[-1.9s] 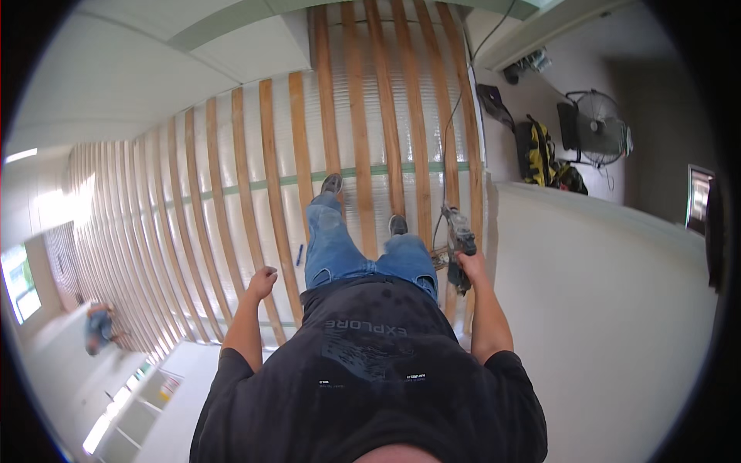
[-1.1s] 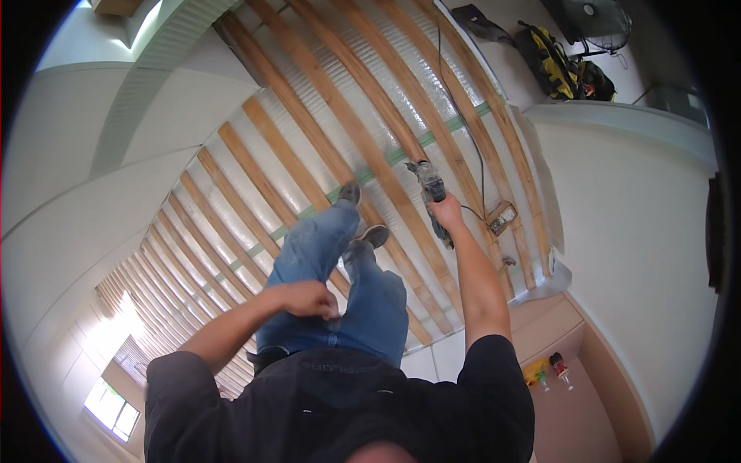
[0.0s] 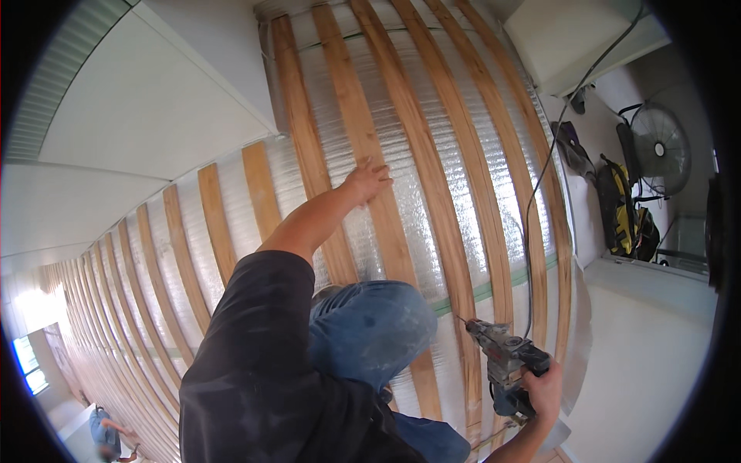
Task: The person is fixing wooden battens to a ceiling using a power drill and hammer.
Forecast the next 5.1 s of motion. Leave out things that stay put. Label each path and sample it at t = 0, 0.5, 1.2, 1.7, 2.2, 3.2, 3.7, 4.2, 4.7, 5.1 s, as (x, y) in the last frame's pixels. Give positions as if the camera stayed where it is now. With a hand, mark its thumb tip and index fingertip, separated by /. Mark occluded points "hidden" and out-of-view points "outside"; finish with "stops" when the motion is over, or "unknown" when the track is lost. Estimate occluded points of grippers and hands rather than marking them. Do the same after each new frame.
gray and blue corded hammer drill: (507, 360) (505, 359) (501, 358) (502, 363) (492, 360) (508, 351) (501, 402) (490, 388) (515, 363) (507, 380)
left hand: (358, 205)/(391, 181) (356, 205)/(383, 182) (371, 183)/(375, 147) (326, 155)/(322, 134) (322, 157)/(318, 135) (314, 145)/(315, 135) (350, 172)/(357, 155) (339, 235)/(343, 216) (318, 262)/(345, 226) (393, 223)/(404, 198)
right hand: (526, 374)/(530, 362) (523, 375)/(528, 363) (513, 376)/(521, 361) (519, 379)/(525, 365) (508, 379)/(516, 363) (541, 362)/(546, 356) (507, 405)/(506, 407) (498, 405)/(502, 394) (539, 367)/(543, 359) (521, 393)/(520, 386)

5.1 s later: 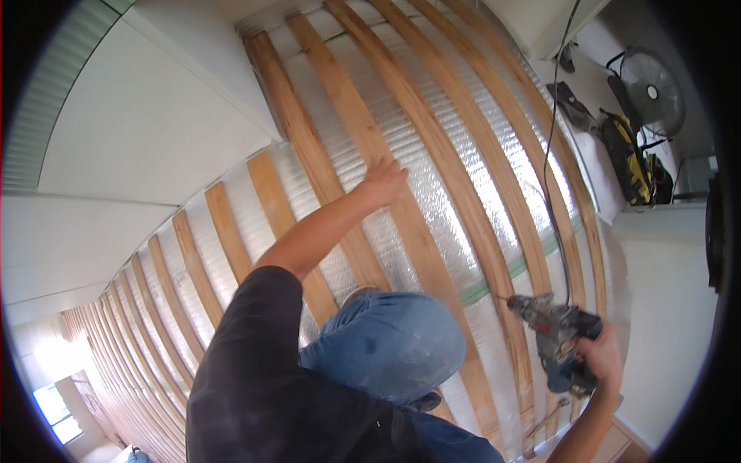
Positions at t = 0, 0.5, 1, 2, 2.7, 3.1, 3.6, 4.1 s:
gray and blue corded hammer drill: (559, 332) (544, 345) (547, 340) (547, 347) (544, 347) (545, 354) (547, 338) (561, 357)
left hand: (399, 198)/(405, 171) (457, 172)/(453, 144) (481, 157)/(490, 128) (477, 172)/(490, 134) (426, 197)/(432, 172) (399, 214)/(395, 186) (395, 207)/(392, 180) (279, 366)/(282, 342)
right hand: (578, 343)/(576, 335) (562, 371)/(560, 366) (560, 370)/(559, 364) (552, 384)/(555, 377) (550, 385)/(554, 371) (556, 383)/(560, 369) (558, 366)/(560, 357) (564, 352)/(562, 354)

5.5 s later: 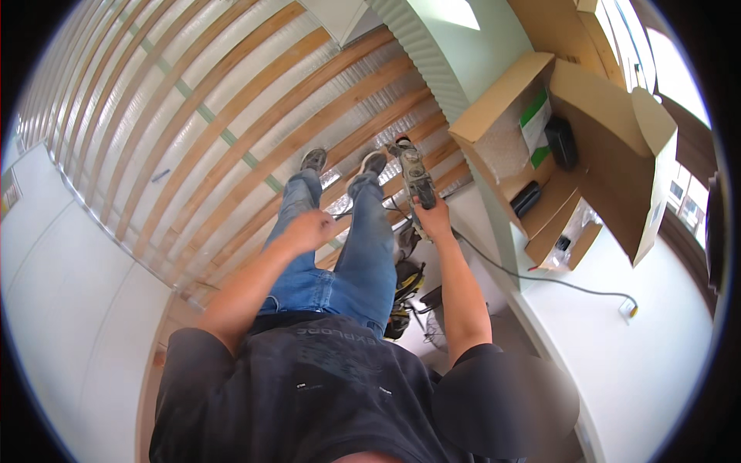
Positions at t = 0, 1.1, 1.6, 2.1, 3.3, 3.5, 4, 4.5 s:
gray and blue corded hammer drill: (416, 176) (449, 134) (457, 130) (470, 120) stops
left hand: (328, 231)/(327, 224) (376, 138)/(376, 135) (381, 46)/(356, 20) (394, 27)/(355, 3) (459, 133)/(456, 133) (477, 144)/(474, 134) (473, 132)/(477, 134) (474, 131)/(478, 134)
right hand: (416, 202)/(418, 194) (461, 143)/(461, 140) (471, 134)/(473, 134) (487, 125)/(487, 122) (485, 125)/(487, 124) stops

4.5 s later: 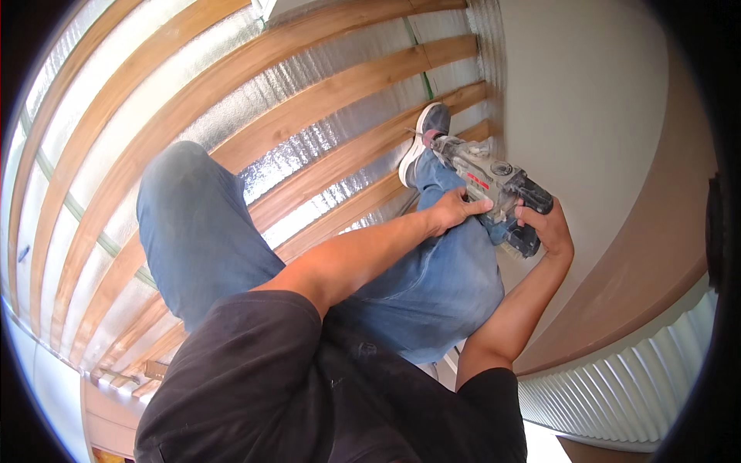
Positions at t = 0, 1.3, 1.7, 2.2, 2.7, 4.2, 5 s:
left hand: (492, 203)/(484, 198) (499, 221)/(487, 199) (502, 225)/(479, 196) (502, 226)/(474, 197) (500, 221)/(474, 195) (496, 219)/(469, 196) (494, 219)/(467, 195)
right hand: (520, 210)/(521, 204) (520, 210)/(521, 203) (522, 210)/(521, 202) (520, 211)/(521, 204) (515, 205)/(514, 199) (510, 204)/(511, 199) (506, 203)/(507, 202)

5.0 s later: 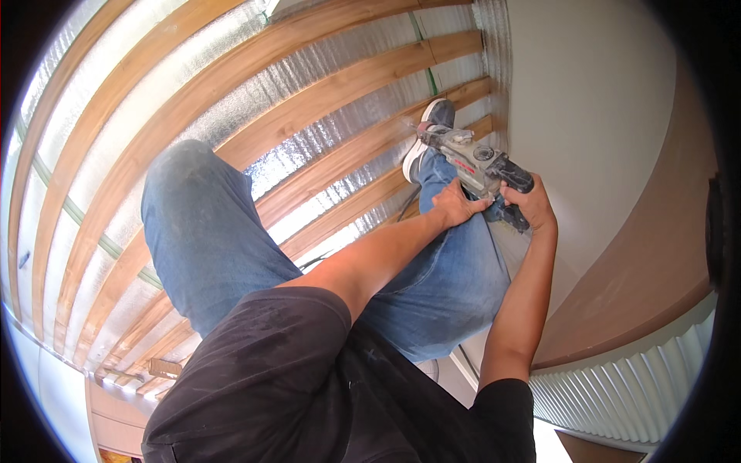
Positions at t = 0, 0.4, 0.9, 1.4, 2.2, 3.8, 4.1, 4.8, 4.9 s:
gray and blue corded hammer drill: (479, 168) (477, 166) (477, 166) (479, 167) (481, 174) (483, 162) (508, 165) (509, 151) (508, 148)
right hand: (502, 186)/(503, 186) (502, 186)/(503, 185) (502, 185)/(502, 184) (503, 186)/(503, 181) (507, 201)/(508, 193) (527, 211)/(526, 197) (545, 218)/(546, 199) (549, 206)/(548, 184) (551, 201)/(551, 180)

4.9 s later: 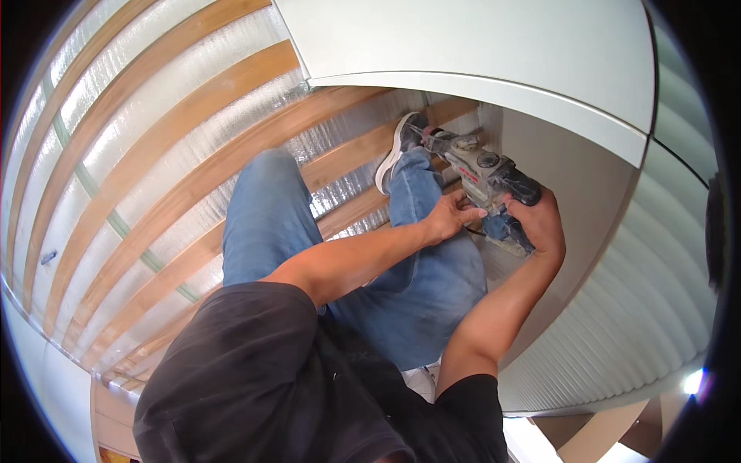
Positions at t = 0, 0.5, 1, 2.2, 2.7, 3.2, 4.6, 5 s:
gray and blue corded hammer drill: (483, 176) (484, 172) (484, 171) (474, 173) (470, 169) (466, 166) (462, 162) (459, 161)
left hand: (485, 214)/(482, 197) (488, 207)/(483, 196) (491, 207)/(485, 195) (336, 173)/(336, 159) (348, 167)/(349, 159) (488, 205)/(469, 195) (482, 197)/(464, 185) (482, 195)/(464, 187)
right hand: (515, 203)/(514, 190) (516, 194)/(514, 187) (514, 188)/(513, 184) (502, 168)/(500, 171) (497, 181)/(495, 173) (498, 182)/(494, 174) (490, 179)/(491, 179) (486, 177)/(487, 176)

